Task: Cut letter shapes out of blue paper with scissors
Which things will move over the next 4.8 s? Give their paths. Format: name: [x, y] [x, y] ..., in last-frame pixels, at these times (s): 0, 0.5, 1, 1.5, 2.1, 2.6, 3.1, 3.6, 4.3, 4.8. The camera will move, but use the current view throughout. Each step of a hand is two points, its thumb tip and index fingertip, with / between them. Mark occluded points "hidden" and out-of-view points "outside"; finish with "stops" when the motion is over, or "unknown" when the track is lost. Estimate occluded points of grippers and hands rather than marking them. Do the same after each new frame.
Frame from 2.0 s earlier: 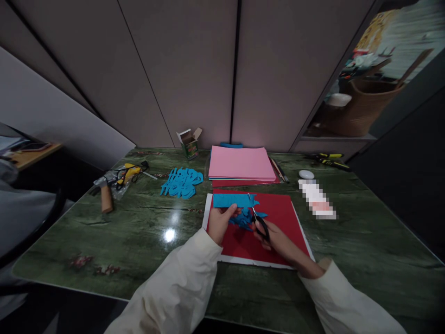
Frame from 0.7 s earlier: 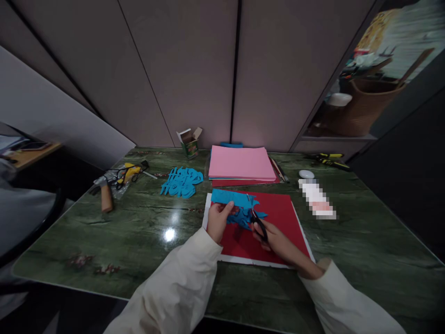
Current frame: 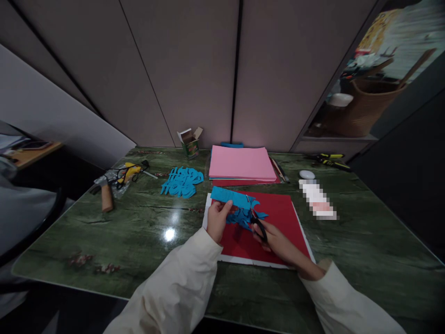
black-handled scissors: [256, 219] [255, 220] [254, 221] [254, 221] [262, 221] [263, 223] stops
right hand: [253, 225]/[252, 230] [252, 226]/[251, 231] [252, 228]/[251, 231] [252, 228]/[251, 232] [265, 224]/[262, 237] [267, 227]/[267, 239] [265, 227]/[265, 240] [264, 227]/[265, 239] [265, 225]/[264, 237] [264, 229]/[265, 241]

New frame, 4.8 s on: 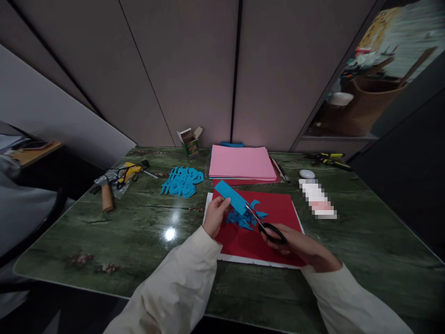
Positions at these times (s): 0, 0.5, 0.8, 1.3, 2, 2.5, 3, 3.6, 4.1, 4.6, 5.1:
blue paper strip: [232, 197] [231, 196] [235, 199] [238, 202] [237, 201] [237, 200] [239, 209] [240, 212] [240, 215] [239, 216] [242, 220]
left hand: [231, 199]/[232, 203] [229, 199]/[228, 204] [235, 204]/[234, 206] [238, 205]/[240, 209] [239, 206]/[241, 208] [238, 206]/[238, 203] [234, 205]/[234, 204] [237, 207]/[238, 205] [239, 207]/[238, 206] [239, 206]/[237, 210] [241, 210]/[238, 214]

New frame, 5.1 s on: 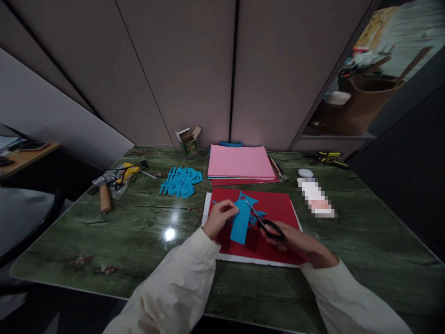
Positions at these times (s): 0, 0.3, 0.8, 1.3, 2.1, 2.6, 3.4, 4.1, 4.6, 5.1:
blue paper strip: [241, 220] [243, 220] [249, 220] [250, 220] [249, 219] stops
right hand: [264, 225]/[264, 236] [263, 224]/[262, 234] [261, 223]/[263, 235] [260, 221]/[260, 233] [257, 222]/[260, 237] [256, 222]/[260, 236] [256, 222]/[259, 235] [255, 223]/[256, 233] stops

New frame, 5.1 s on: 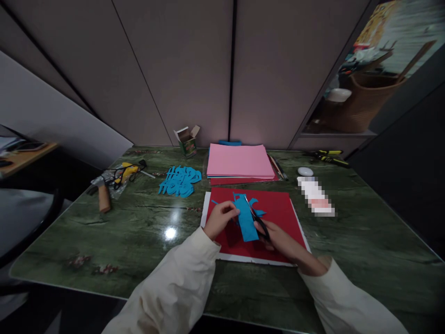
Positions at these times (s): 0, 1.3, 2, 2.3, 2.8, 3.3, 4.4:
blue paper strip: [245, 219] [241, 216] [238, 216] [237, 216] stops
left hand: [240, 210]/[237, 214] [237, 206]/[235, 210] [236, 206]/[234, 210] [236, 205]/[234, 209] [235, 205]/[233, 209] [234, 203]/[233, 207] [237, 208]/[235, 212]

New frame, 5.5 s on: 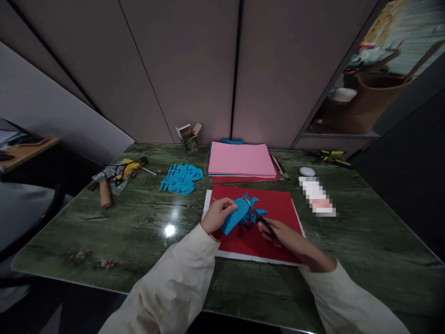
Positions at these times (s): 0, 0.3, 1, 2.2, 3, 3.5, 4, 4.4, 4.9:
black-handled scissors: [259, 218] [259, 217] [259, 218] [262, 221] [270, 209] [268, 210] [272, 206] [272, 204] [259, 224]
blue paper strip: [236, 214] [236, 214] [235, 213] [234, 214] [237, 216] [243, 224] [246, 219] [246, 215] [238, 203]
left hand: [238, 206]/[236, 210] [238, 206]/[236, 210] [238, 205]/[236, 209] [237, 205]/[235, 209] [240, 207]/[238, 212] [249, 215]/[244, 219] [247, 215]/[245, 208] [242, 212]/[248, 208] [235, 203]/[237, 198]
right hand: [258, 221]/[259, 231] [259, 222]/[260, 231] [258, 222]/[259, 231] [261, 226]/[261, 233] [271, 218]/[268, 223] [256, 221]/[260, 216] [260, 216]/[264, 211] [263, 212]/[264, 211] [260, 230]/[264, 239]

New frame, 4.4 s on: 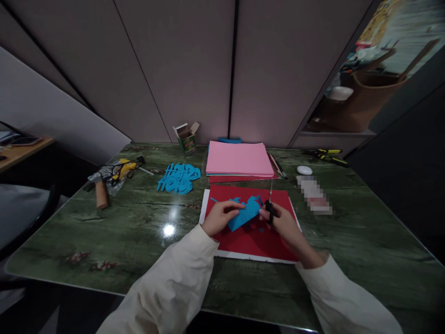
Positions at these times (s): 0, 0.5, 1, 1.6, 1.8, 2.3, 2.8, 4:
black-handled scissors: [270, 203] [257, 223] stops
blue paper strip: [244, 214] [236, 202] [241, 208] stops
left hand: [240, 211]/[245, 207] [232, 202]/[235, 197] [239, 210]/[241, 202] stops
right hand: [261, 211]/[262, 210] [258, 229]/[262, 238] stops

